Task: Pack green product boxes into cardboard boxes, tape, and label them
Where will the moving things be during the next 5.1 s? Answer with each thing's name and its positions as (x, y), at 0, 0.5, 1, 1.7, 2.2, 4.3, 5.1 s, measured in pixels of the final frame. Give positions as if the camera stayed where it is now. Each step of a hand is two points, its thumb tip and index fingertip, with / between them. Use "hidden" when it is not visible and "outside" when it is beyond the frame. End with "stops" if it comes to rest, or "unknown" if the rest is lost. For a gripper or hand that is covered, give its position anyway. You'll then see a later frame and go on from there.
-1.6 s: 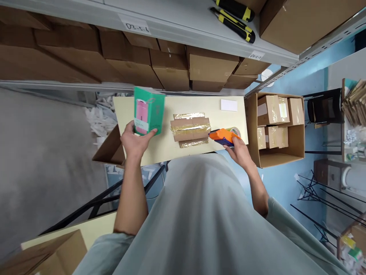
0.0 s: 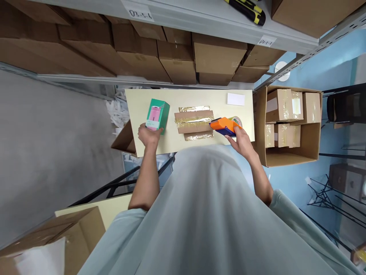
orange and blue tape dispenser: (225, 126) (214, 122) (207, 95) outside stops
green product box with pink picture: (157, 115) (151, 116) (151, 116) (151, 116) (151, 116) (153, 120) (195, 117)
small cardboard shipping box: (194, 123) (194, 123) (194, 123) (194, 123) (192, 116) (199, 121) (202, 125)
left hand: (163, 122)/(153, 126) (190, 120)/(187, 106) (174, 94)/(175, 87) (170, 94)/(166, 86) (171, 119)/(173, 120) (161, 124)/(148, 122) (185, 130)/(185, 115)
right hand: (225, 136)/(228, 132) (215, 132)/(219, 129) (208, 105)/(212, 100) (194, 23)/(203, 5) (217, 117)/(213, 119) (220, 120)/(221, 118) (220, 120)/(221, 118)

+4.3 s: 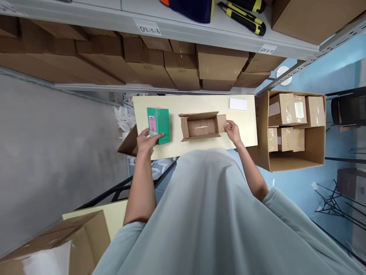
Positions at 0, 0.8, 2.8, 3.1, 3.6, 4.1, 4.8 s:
orange and blue tape dispenser: (192, 8) (192, 8) (192, 8) (192, 8) (192, 8) (192, 8) outside
green product box with pink picture: (158, 125) (198, 122) (151, 124) stops
left hand: (165, 129)/(154, 127) (188, 135)/(189, 120) (190, 140)/(183, 130) (190, 136)/(183, 131) (184, 132)/(181, 129) (179, 124)/(177, 122) (171, 34)/(174, 31)
right hand: (223, 125)/(224, 122) (223, 124)/(224, 122) (217, 133)/(216, 128) (213, 133)/(212, 128) (215, 128)/(216, 125) (212, 124)/(215, 127) (189, 9)/outside

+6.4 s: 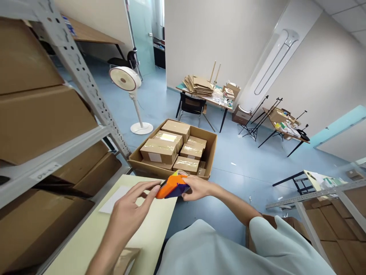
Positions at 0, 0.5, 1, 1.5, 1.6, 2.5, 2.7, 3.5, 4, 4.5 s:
orange and blue tape dispenser: (173, 186) (110, 264) outside outside outside (127, 220) (132, 214) (131, 217) (39, 253) hidden
small cardboard shipping box: (127, 261) (127, 261) (127, 261) (127, 261) (127, 261) outside (111, 272) (106, 271) outside outside
left hand: (158, 185)/(161, 183) outside/(86, 271) outside outside outside outside outside outside (98, 272)/outside outside
right hand: (183, 196)/(179, 192) outside/(115, 263) outside/(143, 255) outside/(120, 250) outside/(120, 250) (128, 232)/(141, 213) (135, 222)/(145, 207) (129, 228)/(136, 213) (57, 244)/(50, 234) unknown

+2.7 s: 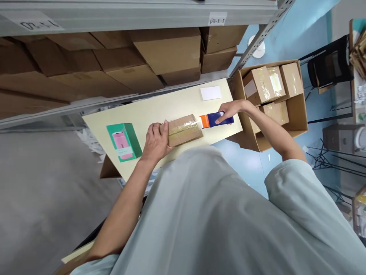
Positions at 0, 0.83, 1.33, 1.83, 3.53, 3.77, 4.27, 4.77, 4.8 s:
orange and blue tape dispenser: (217, 119) (210, 116) (177, 83) hidden outside stops
small cardboard shipping box: (182, 131) (181, 127) (179, 129) (176, 133) (175, 133) (174, 132) (171, 130) stops
left hand: (181, 147)/(167, 121) (178, 142)/(164, 119) (185, 129)/(162, 98) (129, 56)/outside (162, 148)/(163, 142) unknown
right hand: (216, 128)/(223, 123) (205, 122)/(213, 118) (189, 91)/(189, 79) unknown

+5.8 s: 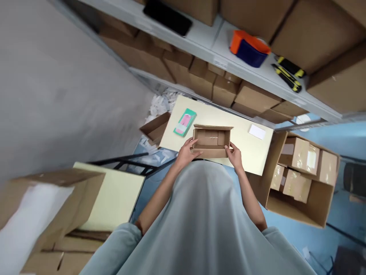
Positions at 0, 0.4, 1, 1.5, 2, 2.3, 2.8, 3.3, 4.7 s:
small cardboard shipping box: (212, 141) (154, 169) (63, 246) outside outside outside outside outside (90, 228)
white padding sheet: (31, 223) (31, 223) (31, 223) (31, 223) (12, 234) outside outside (68, 232) (104, 213)
left hand: (201, 152)/(198, 139) (158, 182)/(150, 173) (85, 246)/(85, 243) outside outside outside outside outside (93, 225)/(102, 213)
right hand: (223, 145)/(225, 143) (175, 158)/(179, 153) (93, 213)/(104, 198) outside outside outside outside (81, 234)/(83, 232) unknown

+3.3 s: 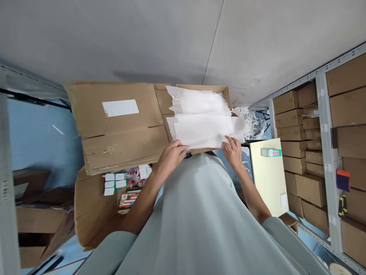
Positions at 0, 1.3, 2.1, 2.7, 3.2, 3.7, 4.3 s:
green product box with pink picture: (271, 153) (271, 153) (271, 153) (271, 153) (271, 154) (273, 164) (276, 178)
small cardboard shipping box: (200, 150) (202, 138) (215, 145) (270, 177) (275, 176) (285, 180) (301, 186)
white padding sheet: (205, 130) (202, 136) (215, 142) (270, 176) (277, 176) (277, 176) hidden
left hand: (187, 149)/(190, 149) (201, 137)/(202, 135) (201, 146)/(198, 140) (261, 165)/(262, 161) (269, 159)/(269, 154) unknown

